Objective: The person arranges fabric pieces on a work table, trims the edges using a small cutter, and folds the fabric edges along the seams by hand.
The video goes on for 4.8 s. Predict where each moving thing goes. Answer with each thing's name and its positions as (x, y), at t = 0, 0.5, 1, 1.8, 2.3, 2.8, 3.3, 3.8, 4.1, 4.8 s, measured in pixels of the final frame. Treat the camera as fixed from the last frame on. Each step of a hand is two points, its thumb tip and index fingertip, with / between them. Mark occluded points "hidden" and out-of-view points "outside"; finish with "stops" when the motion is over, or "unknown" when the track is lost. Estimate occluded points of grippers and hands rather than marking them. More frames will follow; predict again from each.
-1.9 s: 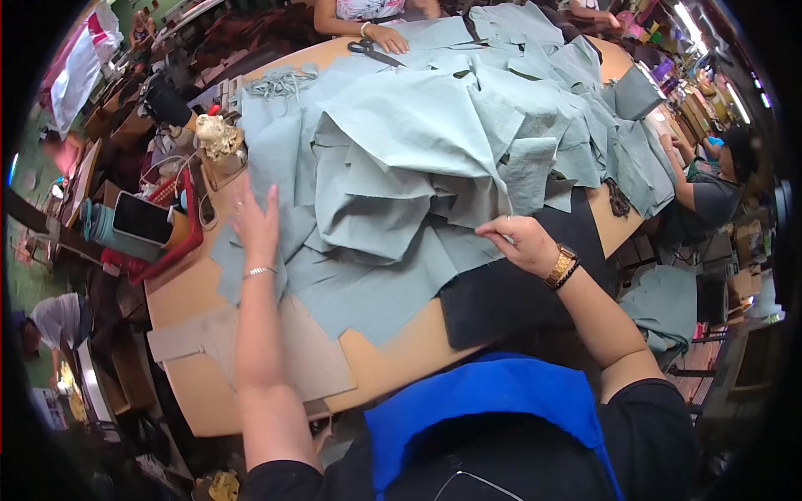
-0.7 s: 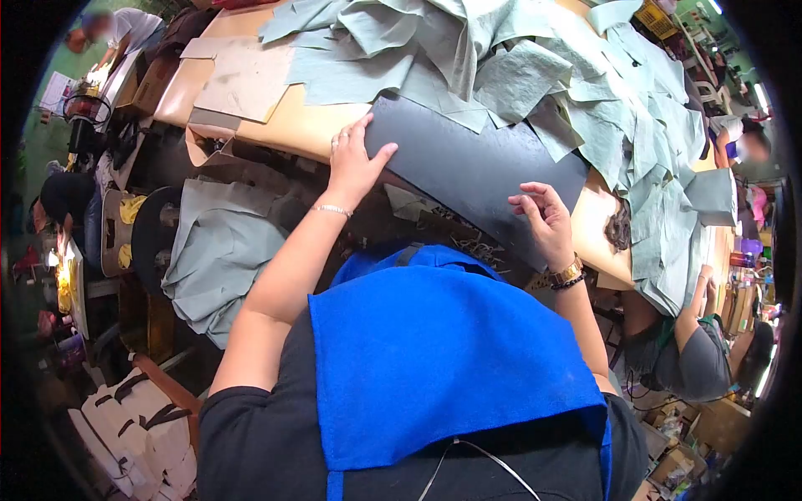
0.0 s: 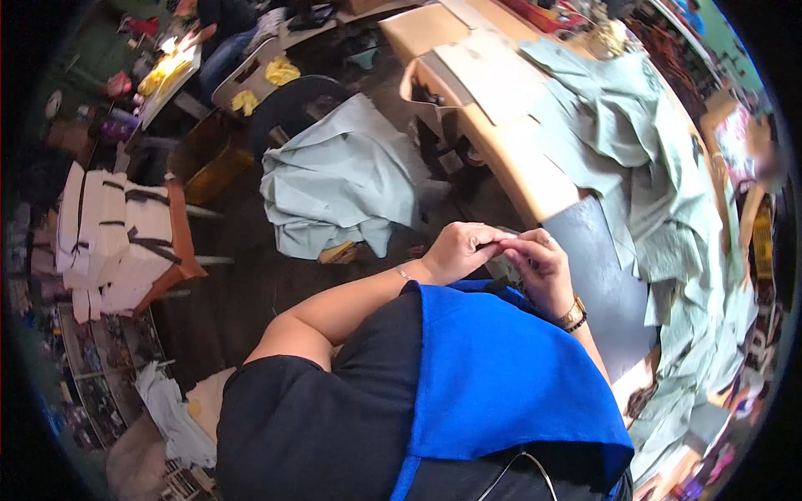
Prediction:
bundle of pale green fabric pieces: (341, 179) (341, 179) (336, 177) (343, 179) (286, 139) (437, 29) (472, 58) (478, 41) stops
left hand: (504, 247)/(509, 238) (250, 215)/(255, 225) (286, 198)/(289, 201) (322, 188)/(322, 190) (257, 152)/(255, 156) outside (473, 14)/outside (572, 50)/(574, 6) (636, 160)/(604, 157) (659, 152)/(644, 157)
right hand: (506, 256)/(507, 244) (476, 180)/(476, 169) (357, 138)/(362, 135) (332, 205)/(327, 194) (353, 119)/(356, 98) (514, 138)/(522, 127) (573, 254)/(581, 252) (653, 334)/(686, 324) (686, 263)/(724, 249) (634, 188)/(644, 176)

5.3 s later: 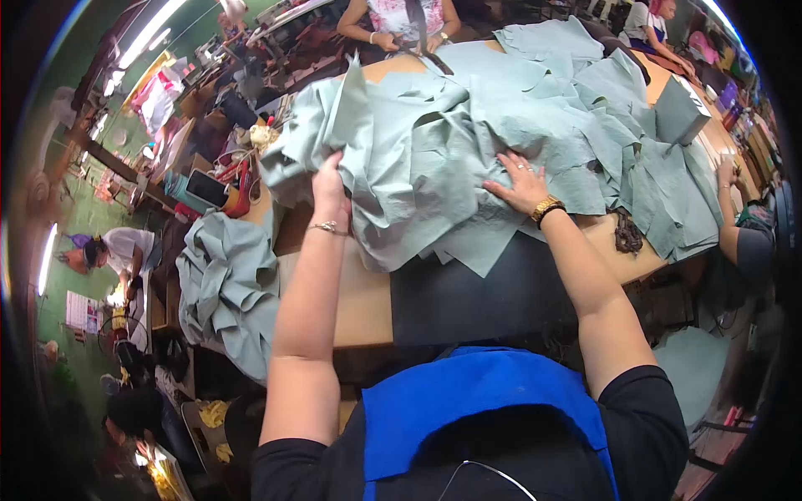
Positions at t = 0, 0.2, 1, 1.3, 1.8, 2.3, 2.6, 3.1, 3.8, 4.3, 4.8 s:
bundle of pale green fabric pieces: (363, 163) (325, 161) (242, 263) (263, 261) (246, 269) (246, 269) (246, 269) (246, 269) hidden hidden hidden
bundle of pale green fabric pieces: (526, 144) (526, 144) (526, 144) (526, 144) (424, 169) (424, 162) (440, 184) (481, 154) (283, 269) (270, 277) (252, 267)
left hand: (339, 150)/(346, 147) (284, 139)/(294, 137) (178, 294)/(170, 287) (222, 279)/(208, 275) (207, 289)/(176, 291) (377, 279)/(350, 245) (432, 206)/(436, 206) (439, 142)/(420, 120) (167, 244)/(175, 251) (168, 283)/(162, 277) (175, 276)/(162, 276)
right hand: (486, 188)/(502, 155) (492, 191)/(508, 159) (499, 191)/(513, 160) (477, 214)/(501, 161) (448, 203)/(447, 161) (455, 172)/(447, 166) (445, 242)/(439, 231) (560, 220)/(560, 202) (470, 247)/(471, 208) (316, 311)/(269, 273) (272, 285)/(242, 270)

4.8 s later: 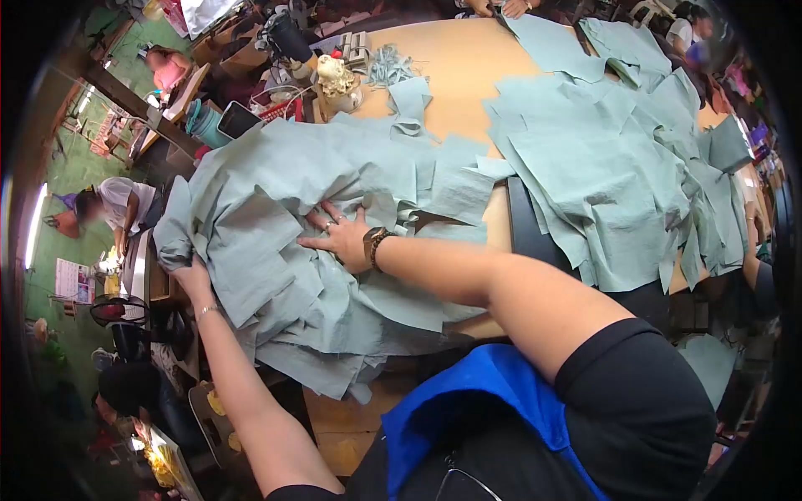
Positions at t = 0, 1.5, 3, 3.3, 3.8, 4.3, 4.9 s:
bundle of pale green fabric pieces: (320, 238) (337, 241) (354, 234) (354, 234) (354, 234) (354, 234) hidden
bundle of pale green fabric pieces: (589, 169) (589, 169) (589, 169) (606, 165) (620, 203) (523, 202) (342, 235)
left hand: (193, 245)/(173, 246) (279, 254)/(228, 256) (331, 258)/(299, 245) (552, 247)/(535, 221) (597, 189)/(594, 196) (499, 131)/(453, 90) (223, 219)/(213, 191)
right hand: (344, 261)/(300, 240) (467, 166)/(462, 161) (562, 251)/(574, 180) (625, 208)/(634, 173) (618, 265)/(626, 212) (671, 233)/(670, 212) (611, 233)/(609, 217)

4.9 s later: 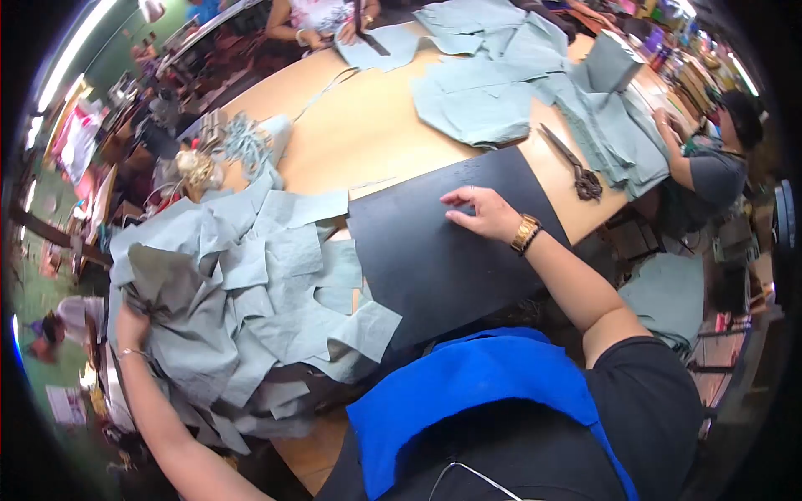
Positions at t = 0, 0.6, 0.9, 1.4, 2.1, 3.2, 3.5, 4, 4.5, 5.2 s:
bundle of pale green fabric pieces: (238, 301) (246, 286) (246, 286) (246, 286) (246, 286) (246, 286) (246, 286) hidden hidden hidden
pale green fabric piece: (474, 106) (472, 89) (483, 79) (440, 211) (450, 212) hidden hidden hidden hidden hidden
pale green fabric sheets: (508, 56) (508, 56) (508, 56) (508, 56) (511, 58) (238, 280) stops
left hand: (144, 315)/(132, 295) (307, 313)/(272, 285) (354, 298)/(325, 280) (431, 253)/(408, 244) (441, 241)/(422, 238) (410, 358)/(374, 317) (404, 348)/(372, 309) (381, 354)/(367, 340) (312, 393)/(269, 400) (284, 416)/(277, 397)
right hand: (451, 216)/(446, 201) (477, 131)/(485, 94) (472, 105)/(466, 96) (480, 98)/(484, 84) (528, 35)/(528, 40) (544, 282)/(543, 241) (538, 258)/(536, 224) (386, 157)/(368, 144) (393, 115)/(396, 91) (285, 380)/(268, 369)

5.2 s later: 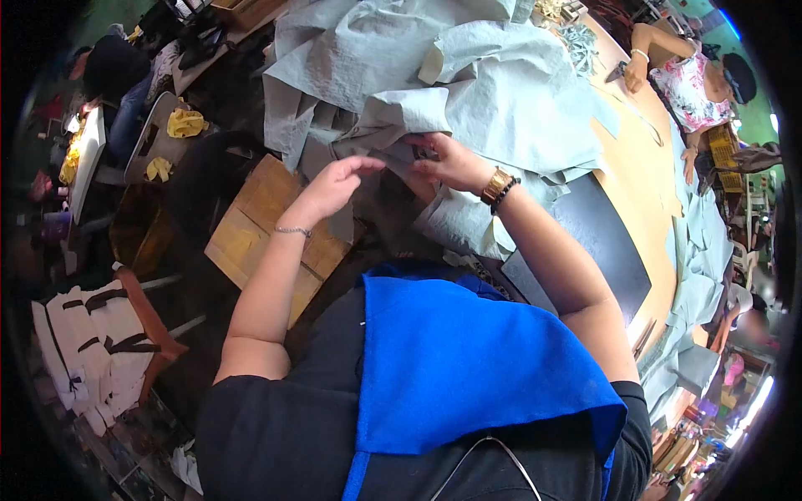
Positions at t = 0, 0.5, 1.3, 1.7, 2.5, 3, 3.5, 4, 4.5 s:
left hand: (363, 178)/(381, 160) (340, 165)/(324, 150) (347, 152)/(355, 138) (357, 140)/(356, 111) (355, 151)/(360, 117) (365, 151)/(368, 126) (386, 147)/(393, 116) (385, 152)/(391, 118) (351, 167)/(349, 141)
right hand: (416, 166)/(409, 139) (397, 165)/(405, 136) (371, 138)/(374, 135) (368, 134)/(365, 103) (370, 146)/(362, 97) (374, 133)/(361, 101) (359, 141)/(351, 123) (361, 144)/(353, 127) (358, 156)/(354, 141)

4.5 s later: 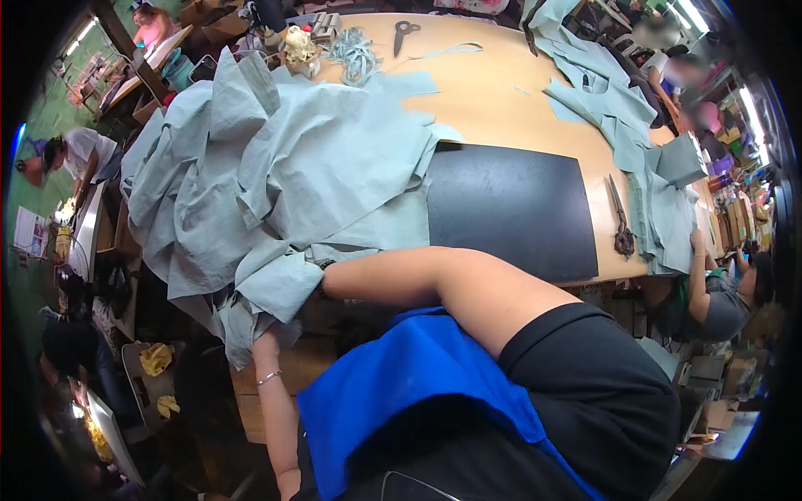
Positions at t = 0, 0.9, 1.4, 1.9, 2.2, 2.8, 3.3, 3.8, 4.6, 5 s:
small black thread snips: hidden (533, 218) (559, 230) (555, 231) (556, 232) (560, 235) (561, 233) (558, 240) (552, 260) (546, 256)
orange chair with green cushion: hidden hidden hidden (444, 431) (444, 428) (414, 382) hidden hidden hidden hidden
left hand: (275, 312)/(259, 295) (316, 346)/(294, 329) (411, 417)/(386, 401) (456, 444)/(432, 439) (452, 442)/(430, 435) (434, 355)/(414, 342) (425, 319)/(409, 303) (413, 332)/(399, 320) (385, 349)/(373, 345) (368, 347)/(358, 342)
right hand: (266, 308)/(255, 300) (539, 225)/(541, 216) (565, 228)/(564, 228) (562, 227)/(559, 226) (563, 229)/(560, 228) (565, 232)/(565, 232) (567, 232)/(565, 233) (564, 245)/(563, 244) (552, 262)/(553, 253) (550, 255)/(553, 249)

